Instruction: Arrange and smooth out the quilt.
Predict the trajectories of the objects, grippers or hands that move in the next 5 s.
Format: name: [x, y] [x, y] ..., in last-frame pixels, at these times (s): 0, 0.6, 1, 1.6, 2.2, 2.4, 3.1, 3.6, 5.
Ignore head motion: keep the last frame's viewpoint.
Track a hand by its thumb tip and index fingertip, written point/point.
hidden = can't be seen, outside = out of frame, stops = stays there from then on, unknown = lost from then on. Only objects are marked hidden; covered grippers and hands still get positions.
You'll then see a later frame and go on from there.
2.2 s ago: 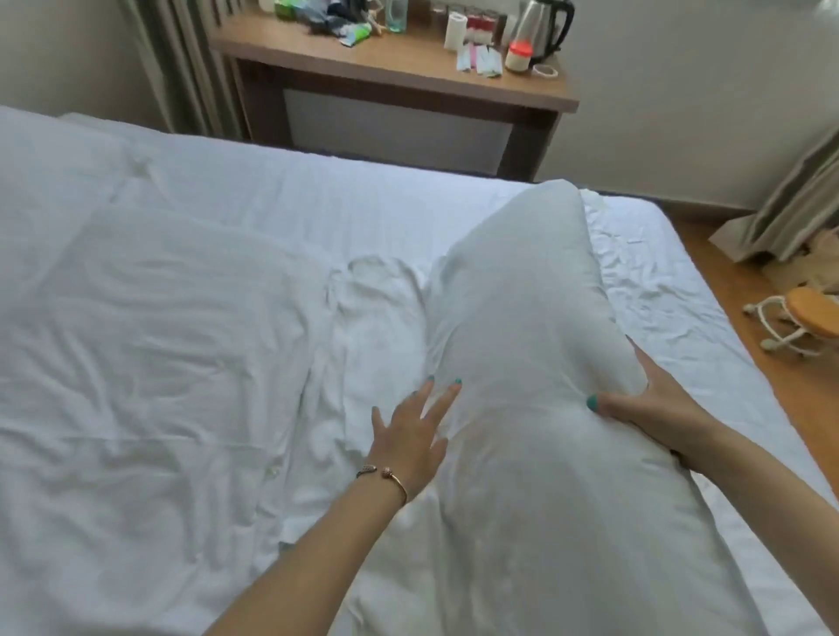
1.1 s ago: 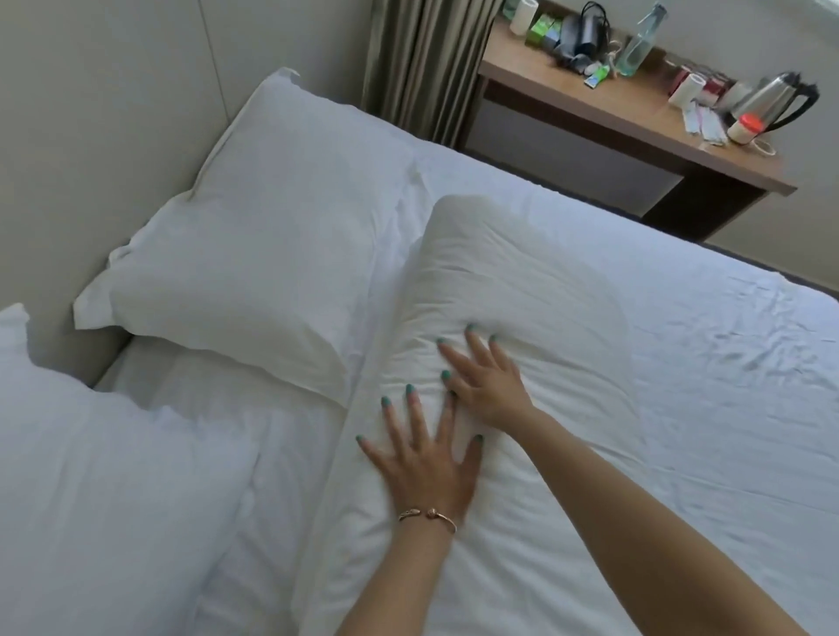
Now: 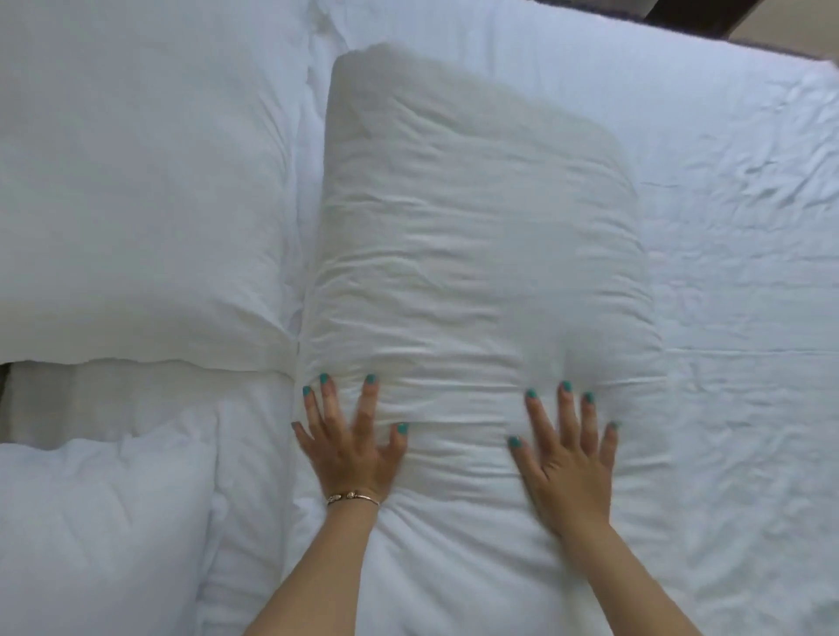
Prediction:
white folded quilt: [478, 367] [446, 316] [433, 303] [441, 320] [460, 347] [455, 350] [414, 334] [394, 314] [482, 342]
left hand: [395, 413]/[364, 375] [408, 430]/[381, 389] [453, 577]/[425, 527] [322, 574]/[286, 535] [484, 342]/[454, 288] [477, 340]/[446, 290] [513, 170]/[482, 124] [536, 159]/[510, 118] [411, 358]/[384, 317]
right hand: [517, 437]/[535, 391] [533, 442]/[540, 395] [620, 557]/[616, 514] [670, 542]/[648, 487] [511, 350]/[516, 307] [508, 346]/[540, 302] [596, 208]/[580, 179] [600, 167]/[596, 134] [423, 345]/[427, 305]

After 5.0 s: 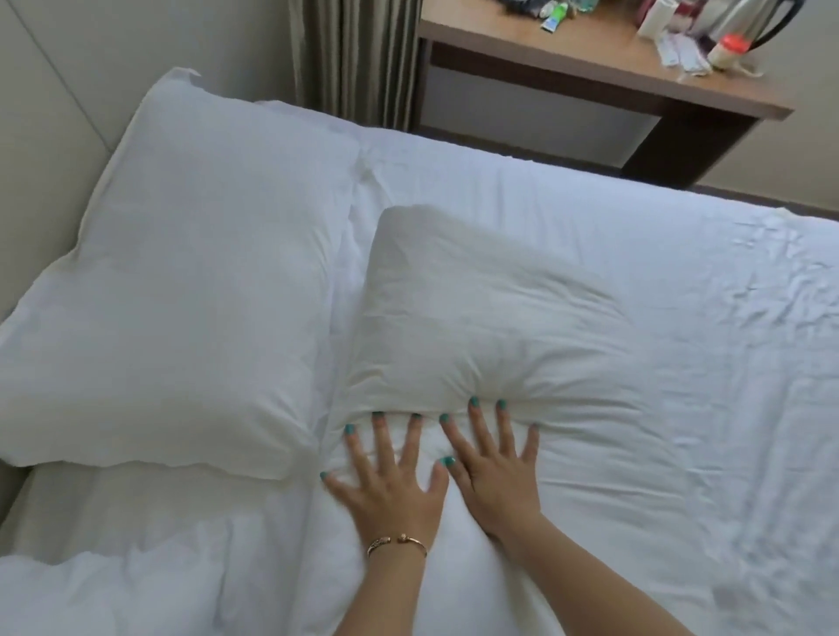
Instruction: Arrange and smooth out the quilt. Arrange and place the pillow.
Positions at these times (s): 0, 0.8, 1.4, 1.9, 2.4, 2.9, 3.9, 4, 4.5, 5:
white folded quilt: [498, 452] [473, 479] [495, 451] [490, 464] stops
white pillow: [105, 597] [105, 597] [105, 597] [105, 597] outside outside hidden outside outside outside
left hand: [438, 471]/[411, 427] [457, 476]/[425, 431] outside outside outside outside unknown
right hand: [450, 458]/[453, 417] [550, 522]/[531, 464] outside outside outside outside unknown

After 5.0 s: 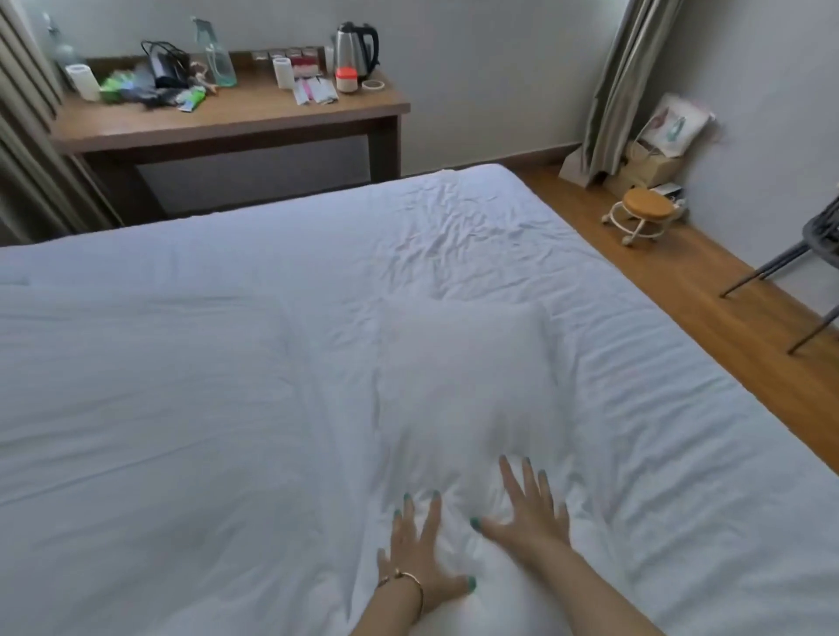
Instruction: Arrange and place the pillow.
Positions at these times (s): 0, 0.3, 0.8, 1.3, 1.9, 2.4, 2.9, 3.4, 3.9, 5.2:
white pillow: [478, 485] [478, 481] [379, 377] stops
white pillow: outside outside outside outside outside outside outside outside outside [535, 422]
left hand: [474, 587]/[436, 493] [456, 597]/[430, 506] [214, 474]/[172, 424] outside outside outside outside outside unknown
right hand: [469, 522]/[503, 459] [468, 525]/[504, 460] [239, 422]/[280, 382] outside outside outside outside outside outside [586, 414]/[624, 356]

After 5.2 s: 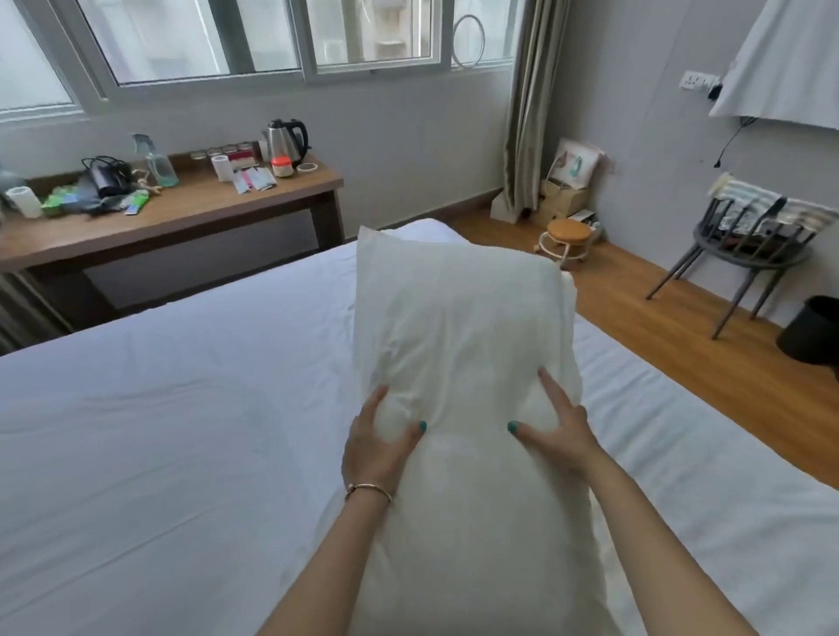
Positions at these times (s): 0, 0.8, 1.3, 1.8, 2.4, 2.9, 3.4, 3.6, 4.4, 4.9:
white folded quilt: [138, 518] [138, 518] [138, 518] outside [64, 635] [80, 618] [89, 594] [82, 600] outside hidden
white pillow: [472, 439] [445, 453] [520, 424] [520, 424] [520, 424] [520, 424] hidden hidden hidden hidden
left hand: [423, 420]/[385, 385] [419, 470]/[402, 434] [189, 602]/[163, 570] outside outside outside outside outside unknown
right hand: [506, 424]/[534, 371] [475, 447]/[488, 420] [228, 601]/[228, 538] outside/[139, 576] [174, 562]/[231, 474] [192, 552]/[245, 465] [201, 552]/[224, 472] [176, 561]/[209, 479] outside outside

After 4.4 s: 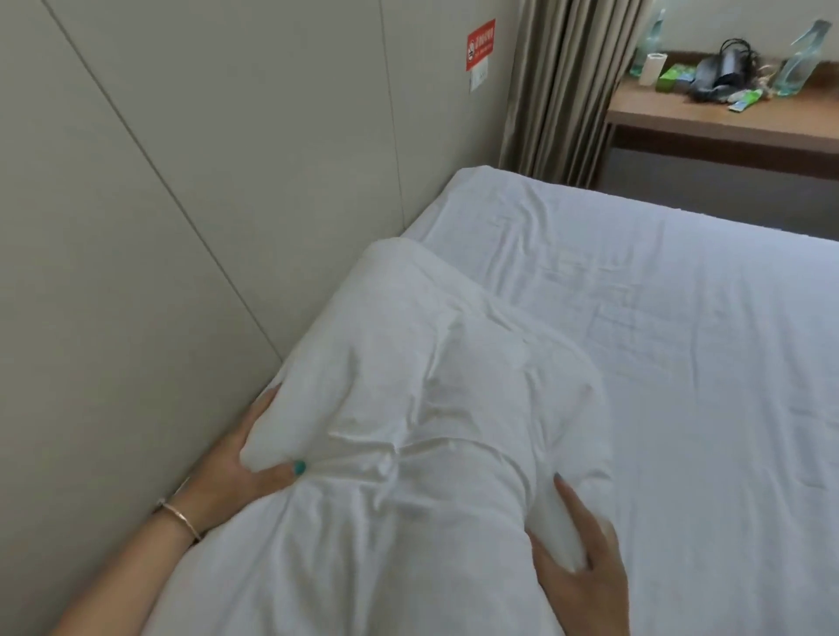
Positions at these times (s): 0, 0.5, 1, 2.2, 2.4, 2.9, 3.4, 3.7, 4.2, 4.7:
white folded quilt: [419, 466] [273, 534] [289, 502] [357, 465] [376, 467] [402, 479] [410, 457] [397, 463] [340, 478] [320, 504]
left hand: [303, 475]/[282, 384] [331, 551]/[293, 493] [349, 544]/[312, 489] outside outside outside outside outside outside outside
right hand: [509, 544]/[550, 480] outside/[407, 571] outside/[407, 554] outside outside outside outside outside outside outside

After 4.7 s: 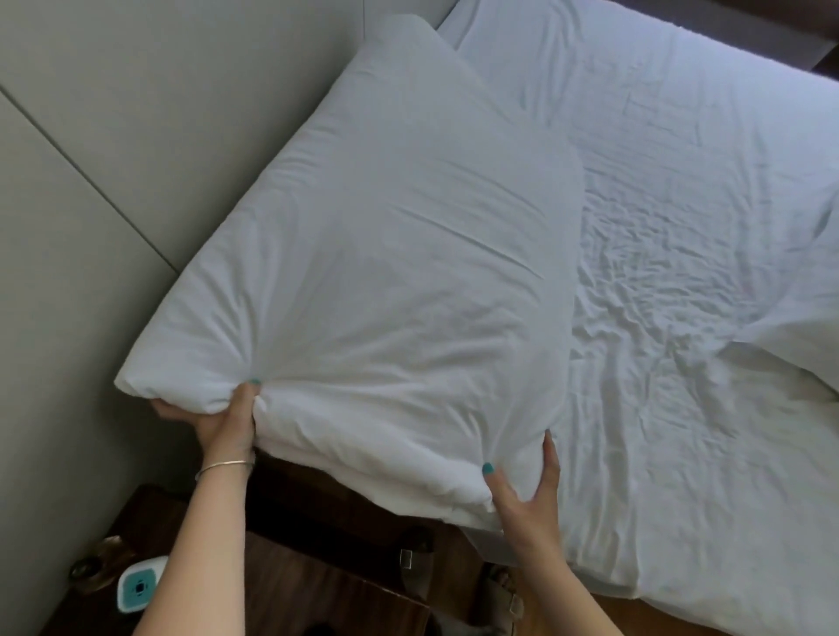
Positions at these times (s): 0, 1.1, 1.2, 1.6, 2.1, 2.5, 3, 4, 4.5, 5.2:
white folded quilt: [387, 275] [384, 282] [381, 284] [404, 270] [382, 234] stops
white pillow: hidden hidden hidden hidden outside outside outside outside [680, 354] [609, 419]
left hand: [254, 377]/[192, 389] [451, 227]/[416, 163] [445, 241]/[405, 188] [434, 266]/[400, 230] [580, 409]/[562, 359] outside outside outside outside [758, 370]/[736, 326]
right hand: [487, 465]/[543, 426] [465, 244]/[486, 199] [452, 249]/[464, 211] [473, 294]/[486, 259] [648, 456]/[639, 417] outside outside outside outside [783, 383]/[789, 352]

